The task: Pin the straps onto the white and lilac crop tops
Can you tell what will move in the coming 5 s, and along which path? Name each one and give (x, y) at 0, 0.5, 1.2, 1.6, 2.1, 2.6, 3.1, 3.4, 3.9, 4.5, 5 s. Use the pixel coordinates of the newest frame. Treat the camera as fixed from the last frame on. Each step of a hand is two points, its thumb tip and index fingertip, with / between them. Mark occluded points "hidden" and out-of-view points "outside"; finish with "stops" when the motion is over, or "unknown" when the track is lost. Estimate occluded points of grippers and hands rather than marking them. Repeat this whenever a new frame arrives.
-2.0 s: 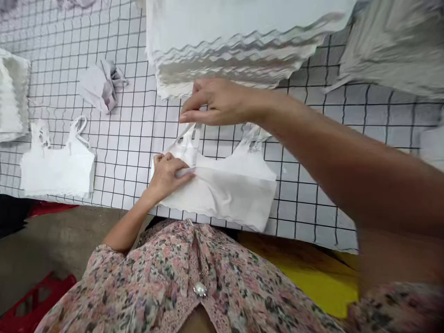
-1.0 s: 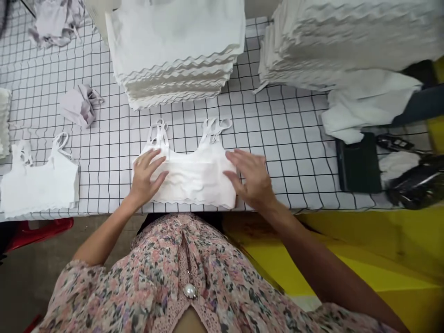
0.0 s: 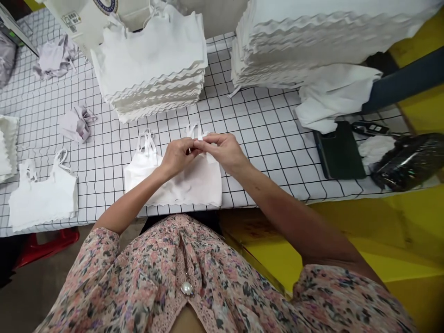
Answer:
left hand: (200, 149)/(200, 153) (192, 144)/(195, 140) (203, 151)/(199, 151) (193, 167)/(191, 161) (197, 171)/(195, 173) (195, 173)/(195, 177) (195, 173)/(199, 176) (196, 174)/(197, 178) stops
right hand: (193, 140)/(198, 149) (224, 107)/(214, 105) (200, 152)/(194, 147) (203, 154)/(203, 158) (199, 168)/(201, 169) (201, 172)/(203, 175) (203, 176)/(200, 177) stops

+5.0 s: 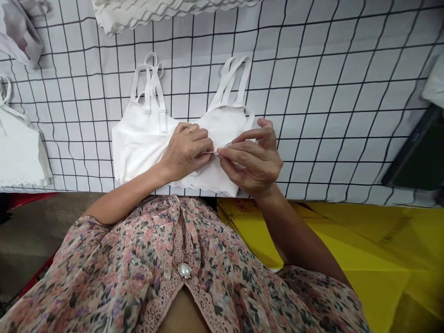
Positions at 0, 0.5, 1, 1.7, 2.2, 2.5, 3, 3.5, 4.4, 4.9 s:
right hand: (217, 154)/(215, 156) (217, 152)/(214, 154) (222, 147)/(220, 151) (219, 153)/(214, 153) (219, 150)/(220, 152) (221, 144)/(221, 147) (216, 146)/(217, 149) (217, 146)/(218, 149) (221, 148)/(219, 154) (216, 142)/(228, 144)

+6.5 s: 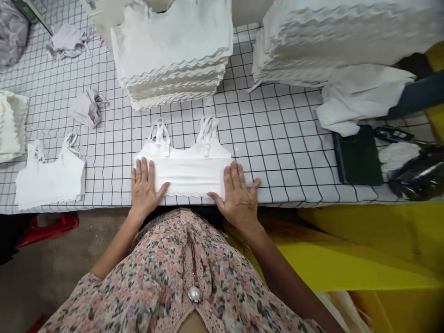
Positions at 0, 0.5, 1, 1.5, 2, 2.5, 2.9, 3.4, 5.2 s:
white crop top with straps: (184, 172) (186, 175) (184, 175) (187, 176) (184, 173) (187, 172) (192, 176) (190, 174) (175, 195)
left hand: (168, 184)/(152, 160) (170, 186)/(153, 162) (156, 128)/(164, 122) (154, 134)/(160, 126) (153, 165)/(146, 162) (162, 188)/(159, 166) (145, 196)/(148, 186) (164, 185)/(161, 163) (293, 131)/(277, 100)
right hand: (208, 191)/(226, 165) (211, 193)/(229, 167) (168, 194)/(166, 169) (176, 191)/(174, 171) (219, 163)/(221, 161) (198, 189)/(202, 164) (223, 187)/(232, 172) (202, 187)/(213, 160) unknown

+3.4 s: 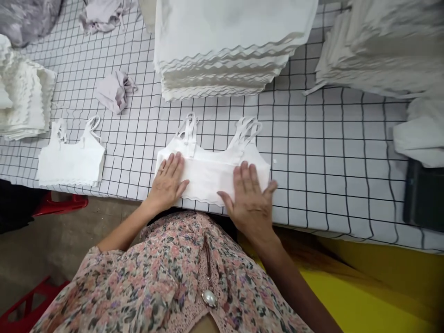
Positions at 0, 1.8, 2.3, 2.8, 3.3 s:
white crop top with straps: (211, 176) (210, 206) stops
left hand: (181, 183)/(183, 160) (433, 158)/(397, 106) unknown

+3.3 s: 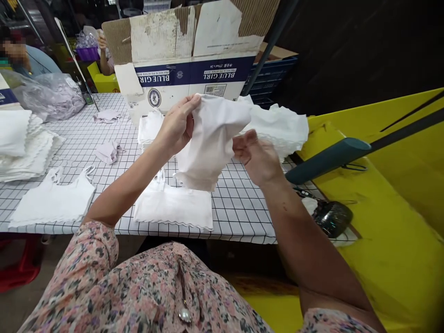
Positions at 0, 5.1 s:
white crop top with straps: (212, 139) (190, 136)
left hand: (201, 93)/(197, 102) (145, 132)/(142, 130)
right hand: (246, 128)/(227, 144) (223, 138)/(227, 133)

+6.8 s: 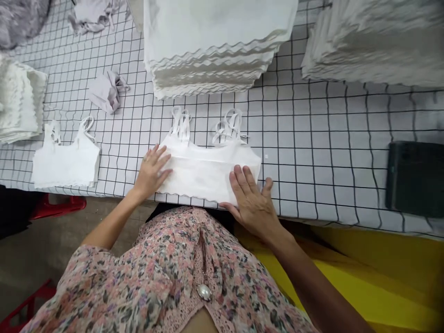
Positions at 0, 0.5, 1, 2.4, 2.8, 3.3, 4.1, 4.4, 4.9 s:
white crop top with straps: (207, 172) (201, 170) (199, 172) (197, 174) (198, 174) (197, 177) (205, 176) stops
left hand: (171, 167)/(174, 153) (179, 118)/(174, 116) (179, 117)/(174, 120) (183, 126)/(179, 138) (179, 122)/(177, 131) (189, 120)/(188, 129) (182, 162)/(179, 155) (183, 162)/(181, 162) (184, 163)/(180, 165)
right hand: (222, 197)/(230, 171) (222, 194)/(230, 172) (199, 143)/(194, 143) (174, 114)/(179, 124) (193, 74)/(193, 76) (189, 114)/(177, 112) (188, 147)/(190, 150) (185, 154)/(189, 159) (181, 156)/(183, 160)

